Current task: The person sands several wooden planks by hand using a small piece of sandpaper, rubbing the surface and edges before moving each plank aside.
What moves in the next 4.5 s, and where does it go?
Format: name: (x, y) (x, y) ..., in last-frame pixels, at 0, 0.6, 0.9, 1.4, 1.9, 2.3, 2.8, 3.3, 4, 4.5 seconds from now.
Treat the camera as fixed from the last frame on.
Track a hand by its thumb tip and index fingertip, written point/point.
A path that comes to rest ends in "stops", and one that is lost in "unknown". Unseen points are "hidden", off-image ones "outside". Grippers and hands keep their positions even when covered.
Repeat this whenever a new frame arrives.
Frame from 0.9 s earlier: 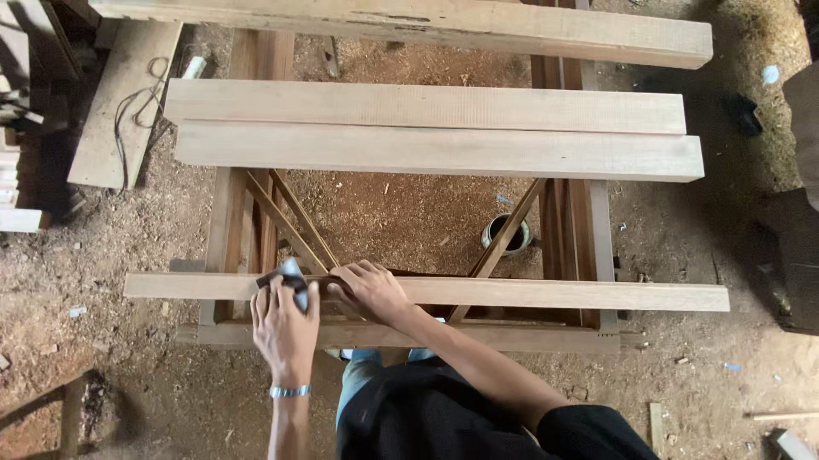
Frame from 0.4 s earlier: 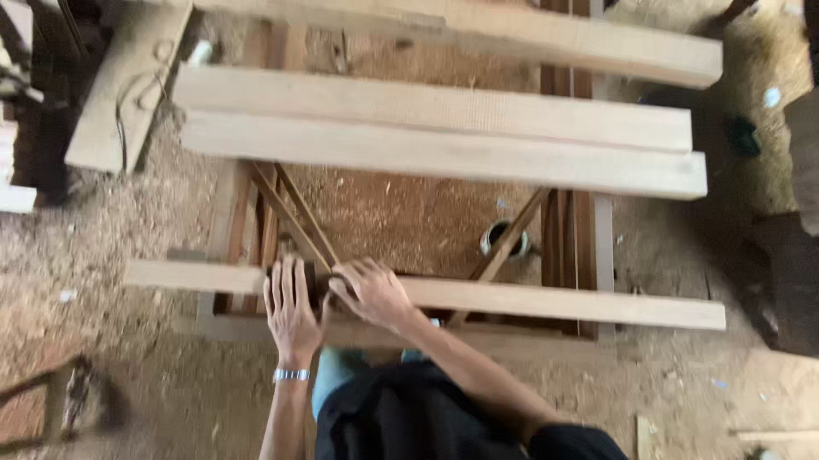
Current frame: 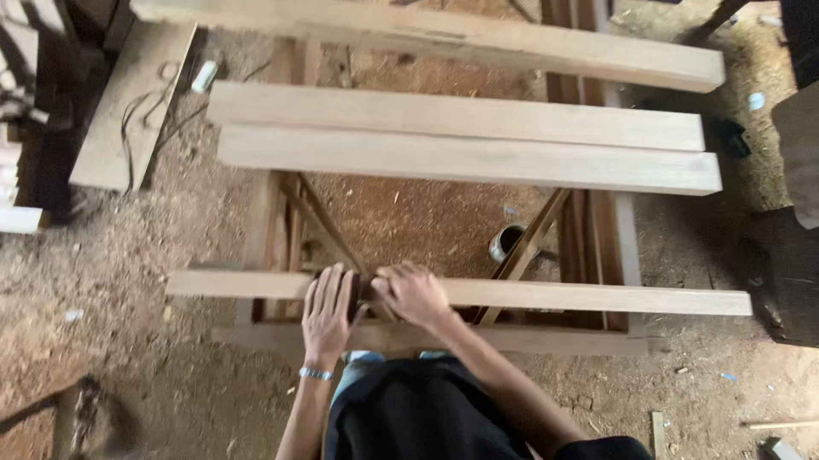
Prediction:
small dark piece of sandpaper: (335, 287) (301, 293) (179, 299) (168, 296) (176, 293) (298, 295) (274, 289) (259, 282) (226, 287) (270, 282)
left hand: (364, 306)/(346, 273) (319, 308)/(316, 288) (196, 305)/(200, 288) (160, 298)/(171, 275) (195, 292)/(194, 277) (294, 311)/(295, 291) (278, 304)/(271, 284) (258, 293)/(258, 276) (234, 298)/(235, 280) (278, 297)/(278, 278)
right hand: (376, 285)/(384, 276) (378, 286)/(389, 291) (386, 289)/(388, 282) (391, 290)/(392, 283) (392, 284)/(399, 280) (384, 281)/(389, 276) (369, 294)/(380, 281) (373, 287)/(386, 277) (378, 285)/(392, 276) (403, 282)/(408, 281)

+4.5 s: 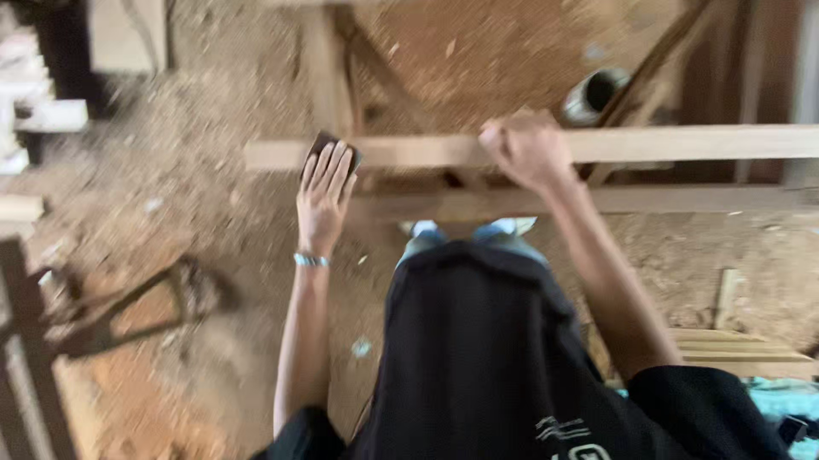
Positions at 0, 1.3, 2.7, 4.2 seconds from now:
small dark piece of sandpaper: (331, 155) (658, 193) (475, 156) (426, 157)
left hand: (344, 171)/(340, 149) (634, 160)/(646, 165) (348, 202)/(332, 164) (350, 199)/(328, 162)
right hand: (486, 134)/(491, 132) (682, 199)/(664, 157) (464, 162)/(470, 140) (419, 153)/(409, 145)

